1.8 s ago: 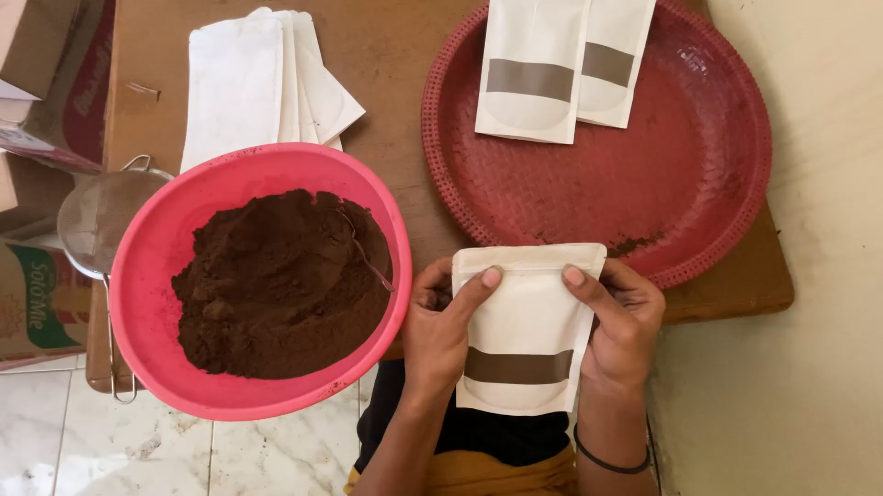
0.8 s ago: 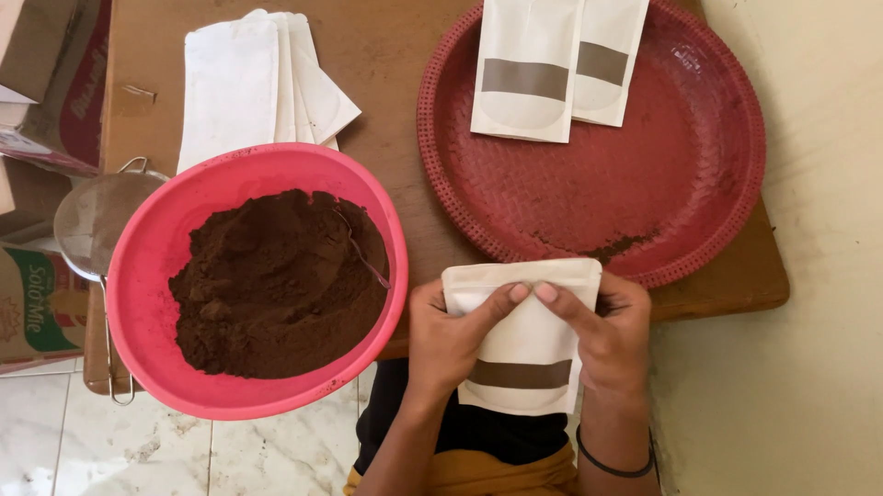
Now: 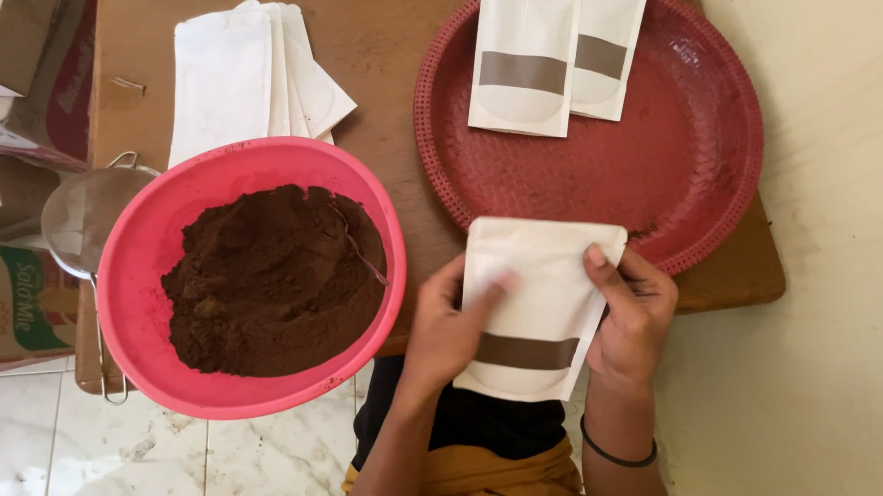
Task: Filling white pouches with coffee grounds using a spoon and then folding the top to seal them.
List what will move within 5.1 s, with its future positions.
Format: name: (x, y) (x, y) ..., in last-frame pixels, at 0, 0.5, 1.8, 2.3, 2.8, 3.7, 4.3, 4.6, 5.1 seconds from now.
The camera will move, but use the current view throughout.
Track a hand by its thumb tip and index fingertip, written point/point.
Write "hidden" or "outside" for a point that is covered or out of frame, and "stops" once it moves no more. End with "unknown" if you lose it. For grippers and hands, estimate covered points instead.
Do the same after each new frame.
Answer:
filled white pouch with window: (533, 309) (524, 296) (530, 256) (518, 234) (547, 209) (529, 178) (510, 193) (460, 189) (492, 181)
left hand: (515, 275)/(512, 267) (481, 262)/(491, 292) (499, 266)/(498, 291) (502, 264)/(499, 282) (529, 278)/(512, 268) (472, 263)/(509, 285) (531, 324)/(496, 222) (485, 273)/(499, 257) (514, 280)/(509, 279)
right hand: (590, 257)/(588, 255) (562, 268)/(557, 289) (575, 266)/(563, 282) (517, 271)/(528, 275) (518, 277)/(544, 257) (589, 271)/(578, 271) (544, 308)/(559, 283) (540, 317)/(573, 257) (561, 296)/(559, 278)

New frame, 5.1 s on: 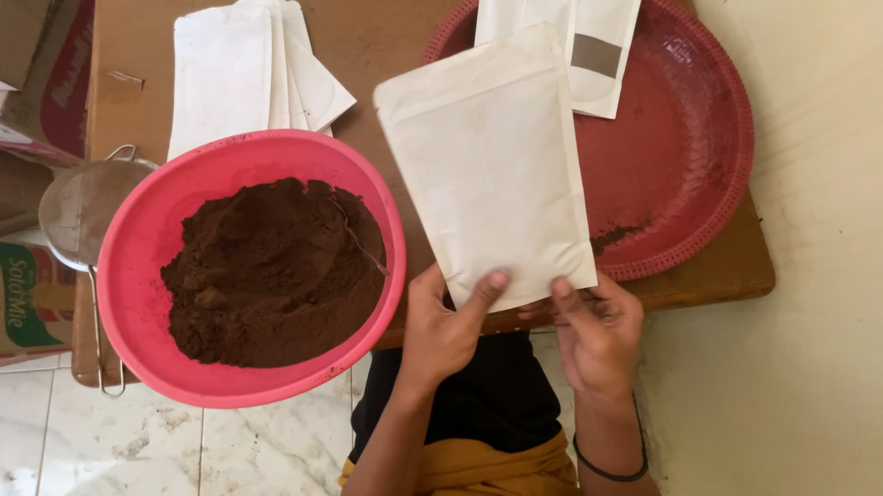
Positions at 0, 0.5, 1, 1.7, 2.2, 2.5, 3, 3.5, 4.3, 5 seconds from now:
filled white pouch with window: (491, 172) (548, 201) (536, 209) (542, 247) (540, 268) (533, 278) (540, 307) (531, 334) (544, 330) (577, 371)
left hand: (513, 268)/(508, 267) (533, 289)/(506, 298) (544, 294)/(511, 290) (547, 304)/(520, 310) (545, 300)/(521, 308) (542, 303)/(511, 299) (557, 325)/(517, 305) (543, 304)/(514, 319) (524, 301)/(510, 302) (481, 279)/(503, 293)
right hand: (558, 287)/(556, 269) (536, 292)/(553, 258) (536, 299)/(547, 262) (549, 298)/(559, 274) (548, 299)/(553, 277) (548, 300)/(554, 285) (539, 309)/(559, 279) (541, 314)/(560, 288) (566, 298)/(573, 291) (677, 348)/(618, 330)

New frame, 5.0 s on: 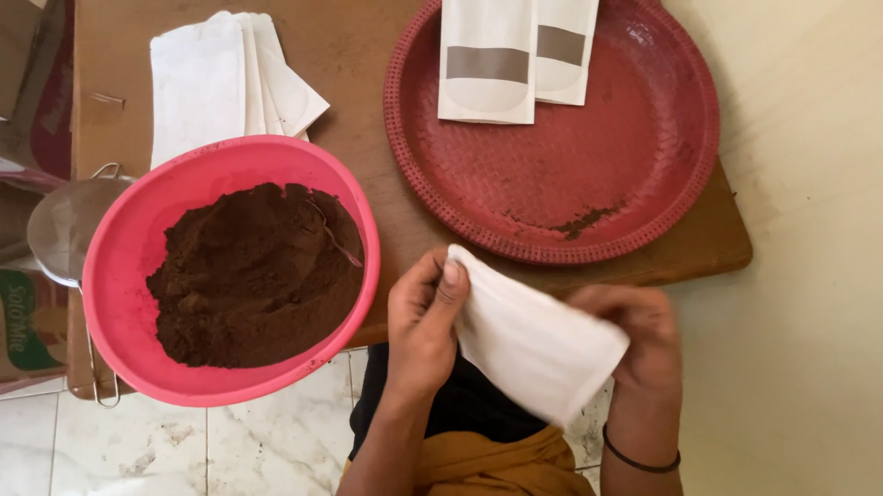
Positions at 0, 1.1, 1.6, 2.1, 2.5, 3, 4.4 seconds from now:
filled white pouch with window: (531, 335) (636, 119) (643, 26) (632, 17) outside stops
round dark red tray: (552, 114) (552, 114) (552, 114) (552, 114) (552, 114) (560, 68) (519, 14)
left hand: (450, 262)/(474, 276) (560, 158)/(573, 143) (562, 49)/(572, 23) (556, 65)/(566, 30) (590, 133)/(590, 115) (523, 200)/(528, 189) (79, 399)/(56, 386)
right hand: (646, 317)/(593, 306) (652, 199)/(652, 194) (660, 70)/(664, 30) (649, 74)/(645, 42) (580, 220)/(596, 179) (577, 212)/(585, 189) (365, 233)/(371, 195)

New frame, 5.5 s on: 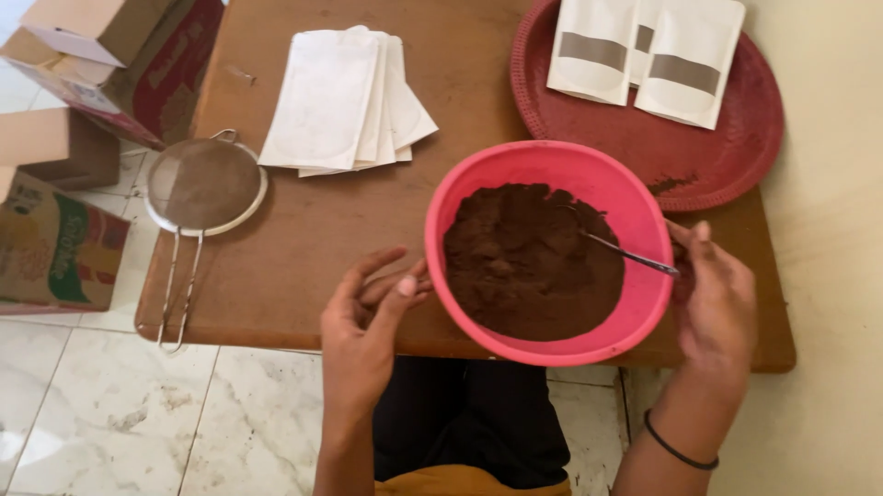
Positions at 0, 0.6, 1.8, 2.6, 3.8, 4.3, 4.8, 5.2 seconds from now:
empty white pouch: (320, 99) (332, 89) (217, 236) (151, 238) (378, 271) (373, 290) (417, 278) (385, 283)
left hand: (409, 281)/(403, 253) (337, 127)/(267, 66) (254, 264)/(57, 250) (43, 335)/(76, 334) (408, 339)/(283, 211) (430, 346)/(371, 226) (399, 331)/(346, 218) (468, 341)/(416, 217)
right hand: (699, 226)/(665, 223) (429, 363)/(441, 286) (245, 341)/(242, 309) (201, 335)/(219, 206) (400, 285)/(392, 274) (454, 290)/(445, 295) (445, 322)/(440, 271) (433, 318)/(438, 295)

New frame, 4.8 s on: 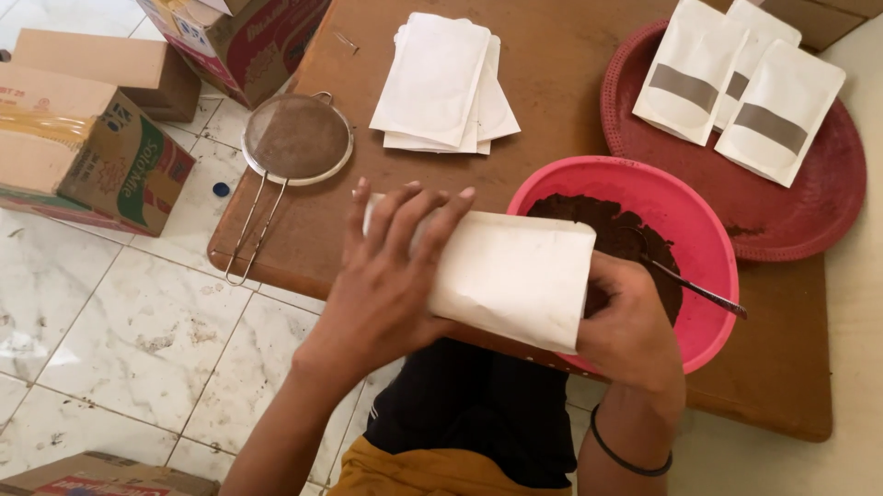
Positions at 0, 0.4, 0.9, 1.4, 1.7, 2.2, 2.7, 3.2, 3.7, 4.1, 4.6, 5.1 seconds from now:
metal spoon: (690, 285) (690, 285) (685, 285) (680, 285) (680, 295) (697, 264) (665, 208) (637, 214) (635, 230) (658, 230) (663, 233) (697, 228)
empty white pouch: (483, 269) (456, 264) (497, 231) (504, 217) (494, 216) (487, 218) (487, 221) (487, 195) (487, 195) (488, 196) (484, 213) (479, 224)
left hand: (470, 312)/(463, 193) (552, 332)/(539, 204) (557, 295)/(563, 181) (556, 276)/(560, 175) (549, 262)/(543, 169) (542, 273)/(536, 172) (527, 276)/(518, 167) (526, 239)/(528, 144) (525, 242)/(528, 144) (525, 240)/(530, 144) (541, 264)/(541, 151) (552, 272)/(576, 170)
right hand: (523, 312)/(526, 263) (512, 306)/(519, 285) (651, 281)/(650, 253) (682, 304)/(694, 299) (672, 316)/(693, 297) (687, 269)/(691, 257) (685, 248)/(684, 231) (650, 234)/(646, 221) (649, 238)/(641, 228) (654, 224)/(645, 228) (679, 209)/(665, 216) (729, 199)/(715, 213)

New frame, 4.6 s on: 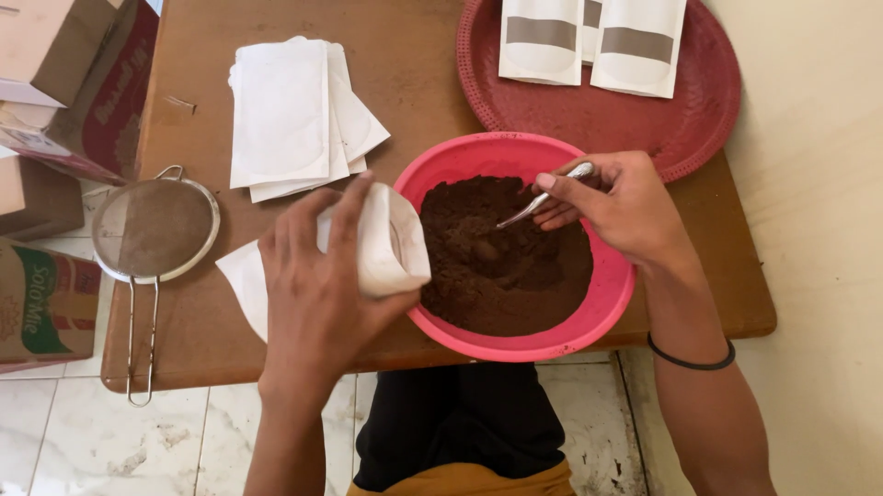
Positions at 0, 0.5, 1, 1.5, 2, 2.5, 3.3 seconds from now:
metal spoon: (531, 208) (555, 196) (576, 181) (578, 183) (578, 188) (576, 188) (590, 177)
empty white pouch: (334, 259) (330, 274) (353, 249) (366, 239) (374, 239) (376, 244) (396, 233)
left hand: (422, 283)/(362, 178) (434, 288)/(408, 184) (440, 272)/(436, 177) (453, 272)/(446, 168) (459, 278)/(457, 173) (462, 284)/(465, 179) (485, 276)/(488, 164)
right hand: (537, 180)/(532, 187) (574, 157)/(570, 173) (599, 136)/(595, 155) (601, 140)/(596, 157) (599, 144)/(594, 160) (587, 144)/(587, 163) (604, 134)/(600, 154)

